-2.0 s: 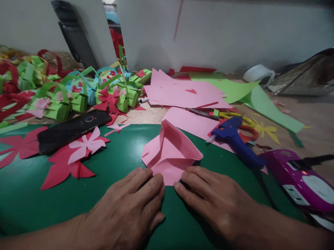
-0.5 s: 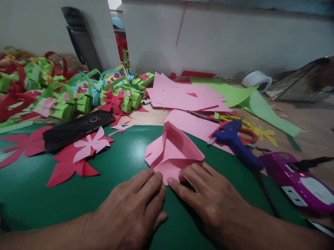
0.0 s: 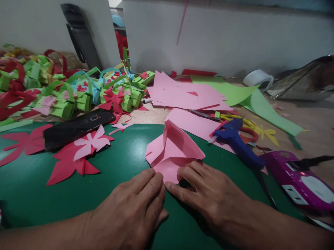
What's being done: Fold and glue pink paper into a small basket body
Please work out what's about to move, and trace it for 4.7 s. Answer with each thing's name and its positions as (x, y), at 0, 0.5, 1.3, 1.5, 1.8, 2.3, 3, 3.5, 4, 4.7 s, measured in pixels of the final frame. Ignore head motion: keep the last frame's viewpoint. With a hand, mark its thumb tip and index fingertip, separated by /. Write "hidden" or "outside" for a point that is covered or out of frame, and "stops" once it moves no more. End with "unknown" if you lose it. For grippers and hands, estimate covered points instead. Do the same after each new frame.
folded pink paper basket body: (174, 153) (174, 153) (170, 154) (177, 151) (195, 155) (209, 157) (210, 161) (215, 162) (207, 150) (204, 136)
left hand: (169, 210)/(168, 190) (168, 208)/(169, 190) (168, 205)/(179, 188) (172, 196)/(172, 154) (182, 170)/(177, 175) (196, 175)/(180, 186) (228, 178)/(207, 187) (229, 175)/(209, 187) (216, 156)/(204, 160) (223, 152)/(212, 140)
right hand: (183, 199)/(167, 187) (195, 196)/(177, 190) (186, 164)/(172, 164) (196, 162)/(189, 171) (207, 153)/(209, 165) (224, 147)/(211, 146) (214, 142)/(214, 151) (220, 138)/(218, 131) (219, 156)/(216, 146) (232, 131)/(228, 103)

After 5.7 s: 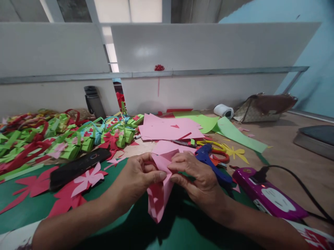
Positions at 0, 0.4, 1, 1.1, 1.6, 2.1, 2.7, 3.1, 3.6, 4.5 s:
folded pink paper basket body: (162, 185) (161, 187) (158, 186) (159, 186) (160, 188) (162, 181) (163, 175) (164, 172) (161, 166) (167, 165)
left hand: (172, 175)/(165, 168) (170, 175)/(168, 171) (166, 177)/(168, 177) (167, 179)/(170, 179) (168, 180)/(171, 185) (168, 181)/(170, 190) (169, 182)/(163, 201) (168, 186)/(166, 204) (169, 181)/(172, 188) (163, 175)/(167, 182)
right hand: (171, 175)/(168, 172) (170, 176)/(168, 172) (176, 177)/(171, 178) (175, 177)/(171, 181) (175, 179)/(171, 186) (176, 179)/(173, 187) (176, 181)/(174, 187) (177, 181)/(175, 186) (175, 178)/(173, 177) (176, 177)/(175, 180)

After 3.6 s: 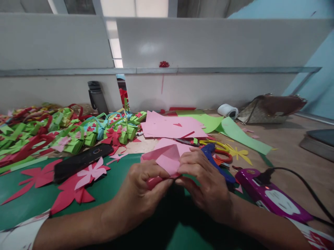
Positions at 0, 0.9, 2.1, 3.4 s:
left hand: (172, 179)/(176, 185) (167, 172)/(171, 180) (172, 175)/(174, 175) (163, 165)/(169, 170)
right hand: (178, 175)/(177, 175) (180, 174)/(179, 178) (180, 177)/(178, 183) (195, 166)/(196, 148)

